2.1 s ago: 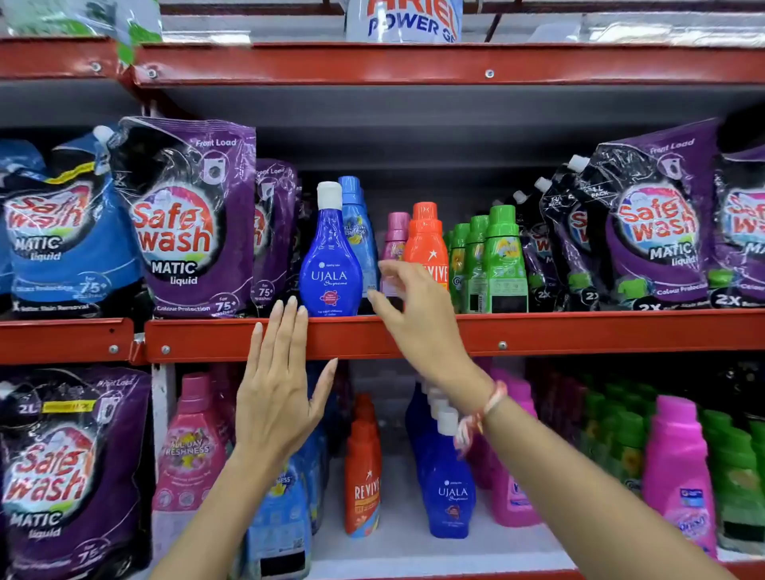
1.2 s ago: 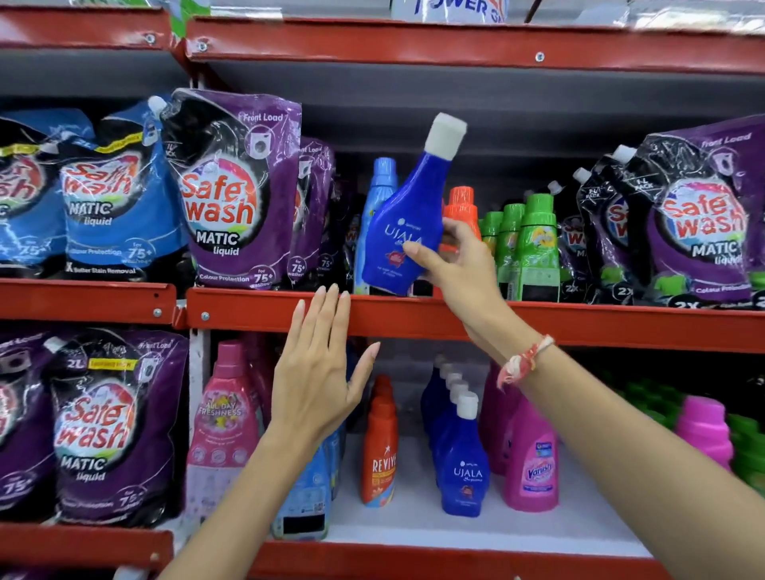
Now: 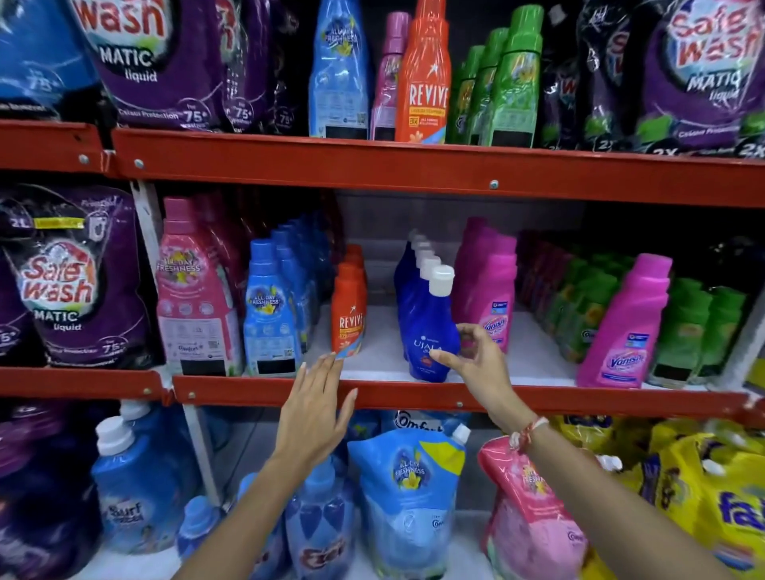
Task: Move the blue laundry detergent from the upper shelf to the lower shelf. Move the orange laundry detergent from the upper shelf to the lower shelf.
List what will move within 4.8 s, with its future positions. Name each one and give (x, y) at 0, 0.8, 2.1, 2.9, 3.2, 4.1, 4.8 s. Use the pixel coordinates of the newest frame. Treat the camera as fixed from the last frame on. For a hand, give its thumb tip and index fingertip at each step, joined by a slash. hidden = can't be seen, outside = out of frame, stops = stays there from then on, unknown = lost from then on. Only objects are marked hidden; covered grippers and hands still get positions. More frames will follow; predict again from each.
orange Revive bottle: (424, 78) (424, 78) (423, 82) (497, 58) (400, 251) (357, 331) (355, 334)
left hand: (353, 390)/(337, 365) (353, 380)/(331, 375) (361, 370)/(334, 390) (358, 344)/(332, 360) (343, 387)/(321, 395) (350, 391)/(322, 391) (350, 388)/(326, 388)
right hand: (430, 353)/(450, 331) (438, 336)/(456, 323) (402, 112)/(426, 106) (454, 95)/(490, 69) (374, 286)/(407, 257) (332, 352)/(372, 333) (447, 359)/(459, 352)

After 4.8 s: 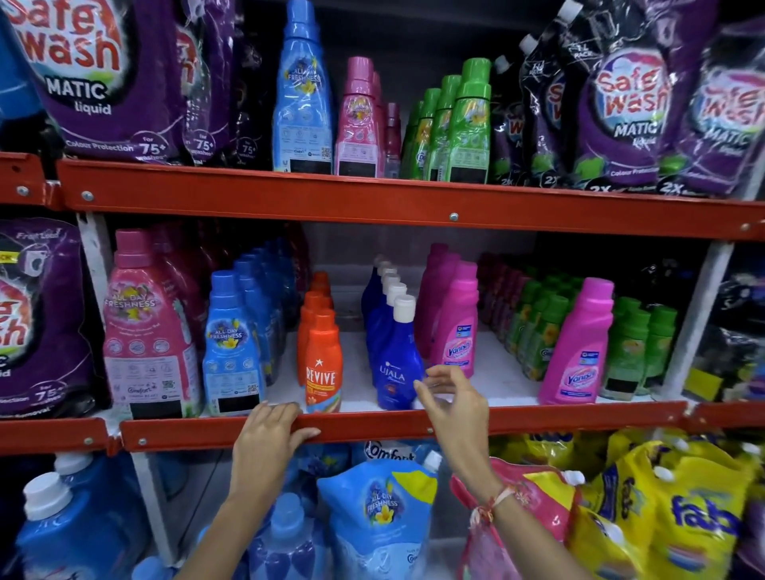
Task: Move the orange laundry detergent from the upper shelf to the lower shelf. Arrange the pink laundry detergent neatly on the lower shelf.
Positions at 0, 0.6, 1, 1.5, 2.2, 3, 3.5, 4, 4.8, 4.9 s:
pink Vanish bottle: (578, 347) (583, 345) (562, 344) (480, 339) stops
left hand: (319, 422)/(293, 423) (325, 415)/(301, 423) (323, 418)/(299, 422) (323, 416)/(299, 421) (293, 377)/(296, 368) (272, 350)/(316, 357) (265, 352)/(301, 358) (341, 346)/(353, 351) (358, 351)/(378, 360) (358, 352)/(377, 362)
right hand: (416, 386)/(427, 378) (547, 370)/(613, 366) (527, 362)/(580, 364) (449, 357)/(498, 350) (424, 323)/(442, 303) (358, 335)/(330, 365) (356, 342)/(334, 368) (440, 358)/(426, 359) (439, 333)/(408, 354) (439, 333)/(405, 354)

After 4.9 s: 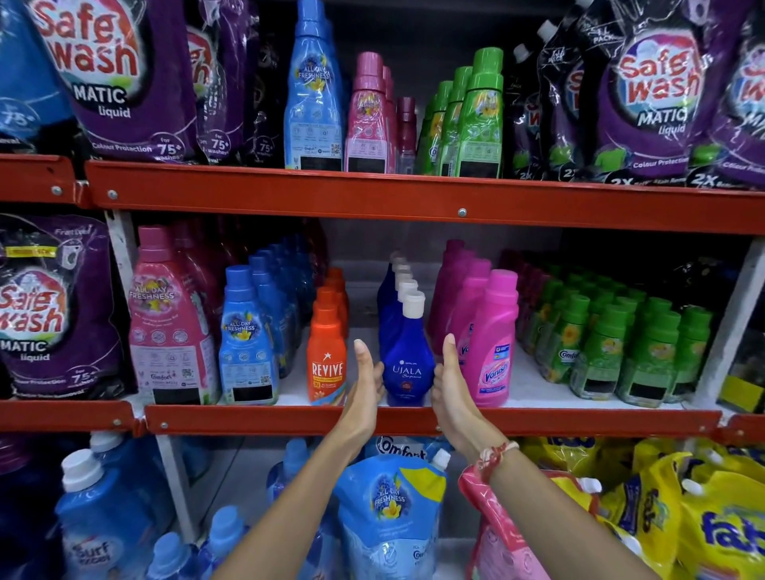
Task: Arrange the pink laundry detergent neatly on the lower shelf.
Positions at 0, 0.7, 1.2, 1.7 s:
left hand: (364, 348)/(386, 358) (365, 346)/(385, 359) (384, 346)/(410, 349) (484, 331)/(472, 352)
right hand: (446, 331)/(416, 351) (444, 339)/(412, 353) (507, 348)/(474, 356) (527, 332)/(494, 341)

